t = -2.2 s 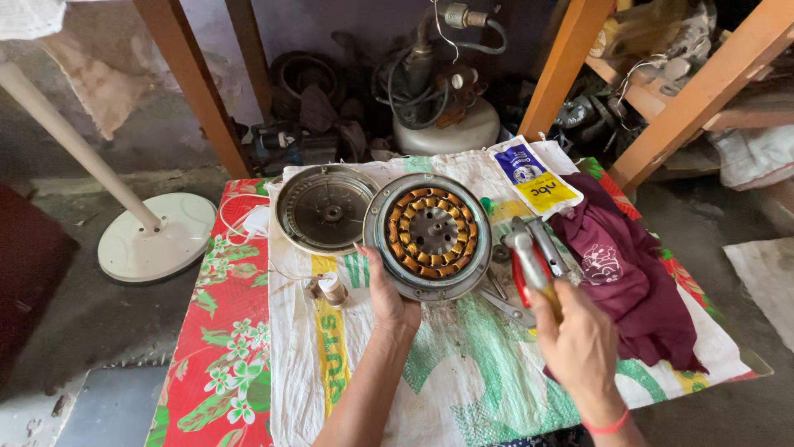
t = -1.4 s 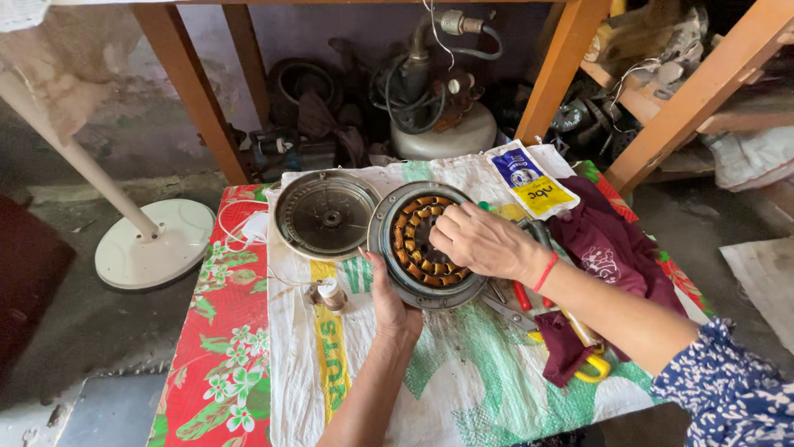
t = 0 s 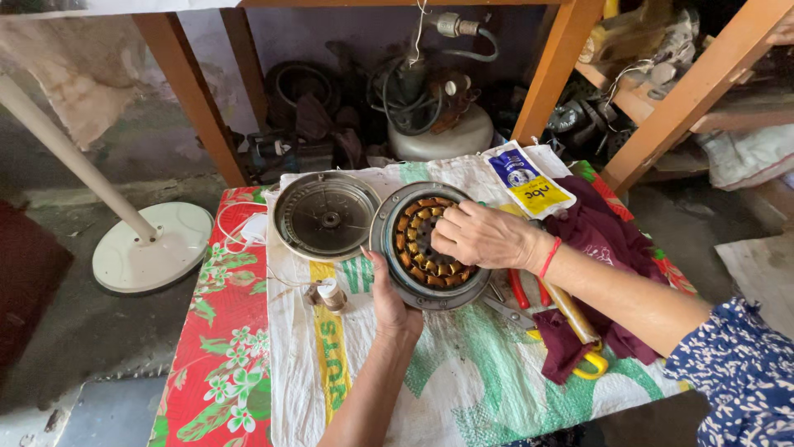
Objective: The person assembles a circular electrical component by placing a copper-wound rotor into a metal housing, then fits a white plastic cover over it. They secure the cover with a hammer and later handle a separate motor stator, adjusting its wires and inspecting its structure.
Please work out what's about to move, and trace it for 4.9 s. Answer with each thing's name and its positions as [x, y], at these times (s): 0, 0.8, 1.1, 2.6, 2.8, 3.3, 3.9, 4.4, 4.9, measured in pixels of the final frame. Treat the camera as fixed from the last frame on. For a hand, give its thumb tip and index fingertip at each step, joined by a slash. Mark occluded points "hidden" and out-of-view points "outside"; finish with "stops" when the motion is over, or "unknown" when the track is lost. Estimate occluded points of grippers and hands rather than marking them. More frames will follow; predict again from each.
wooden-handled hammer: [564, 307] [564, 307] [564, 307] [564, 307] [564, 307] [564, 307] [553, 265] [561, 222] [555, 228]
left hand: [368, 253]/[402, 239] [370, 254]/[401, 237] [366, 257]/[396, 241] [396, 222]/[397, 226] [395, 221]/[398, 224] [382, 222]/[398, 226] [394, 229]/[378, 232] [382, 226]/[385, 228] [390, 225]/[388, 221]
right hand: [453, 244]/[448, 235] [429, 232]/[451, 249] [504, 191]/[512, 213] [503, 212]/[496, 233] [500, 211]/[495, 231] [502, 206]/[498, 231] [512, 249]/[528, 235] [542, 228]/[551, 211] [547, 225]/[551, 213]

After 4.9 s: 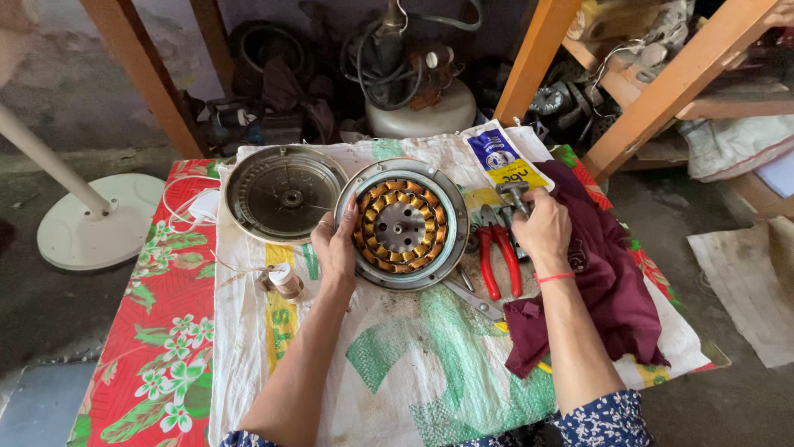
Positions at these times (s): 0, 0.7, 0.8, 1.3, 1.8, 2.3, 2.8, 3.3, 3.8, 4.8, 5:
wooden-handled hammer: [526, 216] [532, 237] stops
small metal ring: hidden hidden hidden hidden hidden hidden [486, 187] [412, 228] stops
right hand: [521, 211]/[525, 199] [480, 217]/[480, 206] [481, 219]/[477, 208] [479, 232]/[485, 225] [472, 229]/[472, 207] [469, 227]/[472, 209] [484, 191]/[497, 169] [411, 237]/[424, 206] [407, 237]/[413, 204] [408, 237]/[410, 199] [407, 235]/[410, 197]

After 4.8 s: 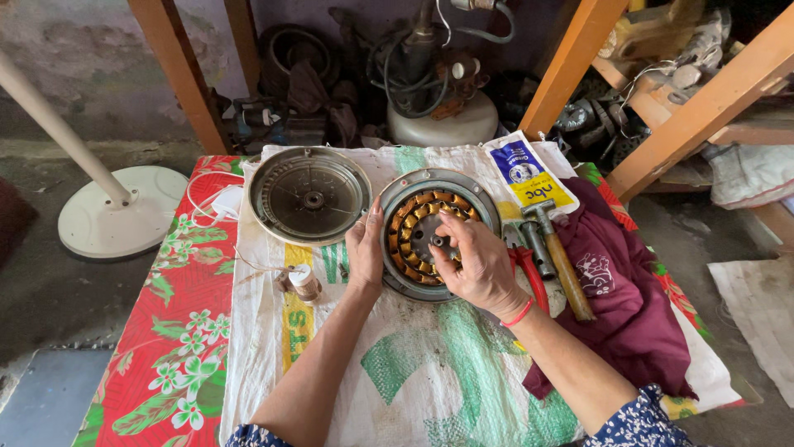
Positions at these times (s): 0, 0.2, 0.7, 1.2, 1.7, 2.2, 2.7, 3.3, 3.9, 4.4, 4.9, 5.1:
left hand: [376, 210]/[385, 201] [376, 210]/[382, 200] [372, 209]/[378, 198] [383, 212]/[387, 202] [404, 210]/[389, 204] [409, 210]/[389, 208] [410, 206]/[391, 207] [398, 199]/[390, 207] [405, 206]/[392, 207] [403, 204]/[391, 207] [408, 205]/[394, 206] [411, 202]/[396, 205]
right hand: [437, 247]/[444, 209] [436, 245]/[444, 207] [431, 250]/[448, 206] [522, 183]/[504, 193] [499, 201]/[489, 214] [494, 201]/[496, 222] [493, 201]/[493, 220] [494, 201]/[495, 223] [493, 199]/[490, 221] [479, 205]/[483, 221] [485, 196]/[490, 222] [473, 202]/[480, 219]

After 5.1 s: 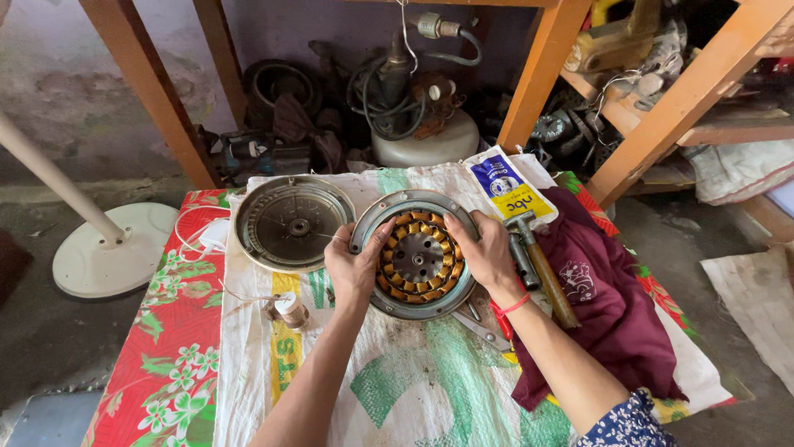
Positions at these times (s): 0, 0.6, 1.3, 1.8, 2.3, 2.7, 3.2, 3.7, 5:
left hand: [389, 224]/[375, 228] [388, 232]/[374, 229] [353, 219]/[361, 223] [320, 230]/[367, 225] [325, 234]/[358, 224] [338, 236]/[330, 223] [341, 230]/[343, 224] [340, 217]/[313, 210] [283, 230]/[253, 243]
right hand: [449, 220]/[459, 236] [443, 234]/[453, 229] [442, 238]/[452, 226] [471, 242]/[448, 232] [474, 237]/[454, 231] [470, 233]/[472, 250] [484, 217]/[482, 237] [479, 217]/[485, 237] [475, 220]/[474, 250]

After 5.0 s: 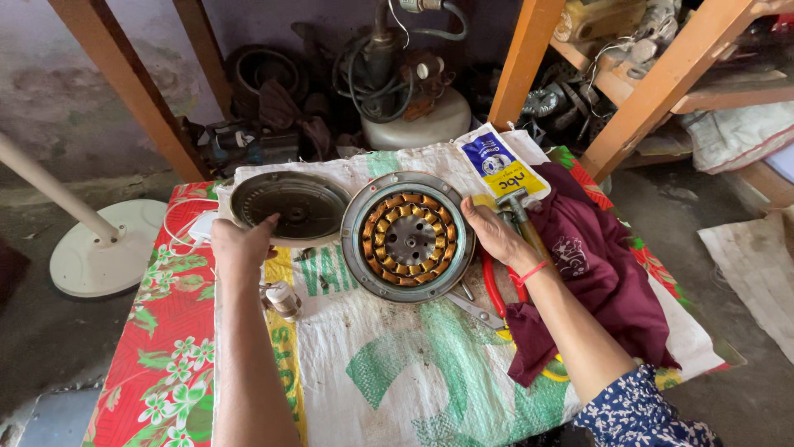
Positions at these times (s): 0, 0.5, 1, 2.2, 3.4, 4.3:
round white motor cover: [292, 207] [293, 204] [334, 155] [460, 200] [404, 222] [405, 225]
left hand: [273, 220]/[244, 235] [277, 212]/[253, 216] [290, 199]/[278, 184] [380, 226]/[356, 178] [336, 204]/[328, 202] [341, 209]/[336, 208]
right hand: [465, 200]/[467, 231] [467, 198]/[473, 223] [457, 201]/[511, 142] [489, 220]/[538, 160] [464, 197]/[469, 190] [467, 194]/[469, 195]

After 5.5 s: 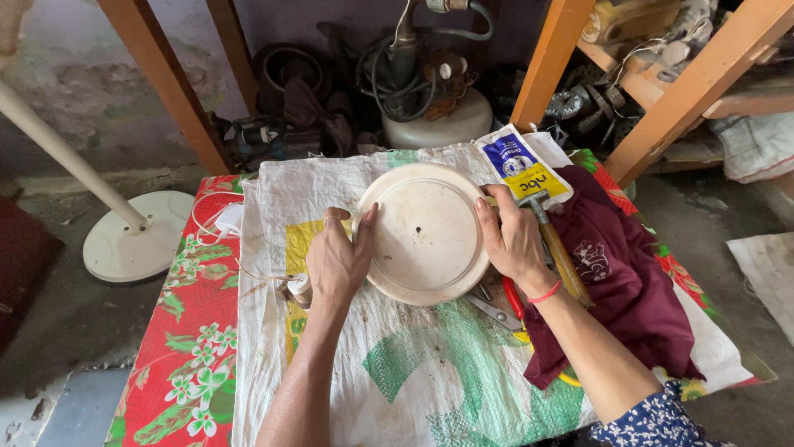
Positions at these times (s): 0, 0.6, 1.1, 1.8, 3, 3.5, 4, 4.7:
left hand: [374, 211]/[343, 217] [373, 214]/[347, 224] [373, 212]/[345, 222] [382, 215]/[350, 223] [389, 221]/[351, 224] [378, 214]/[356, 214] [387, 220]/[360, 217] [384, 213]/[362, 203]

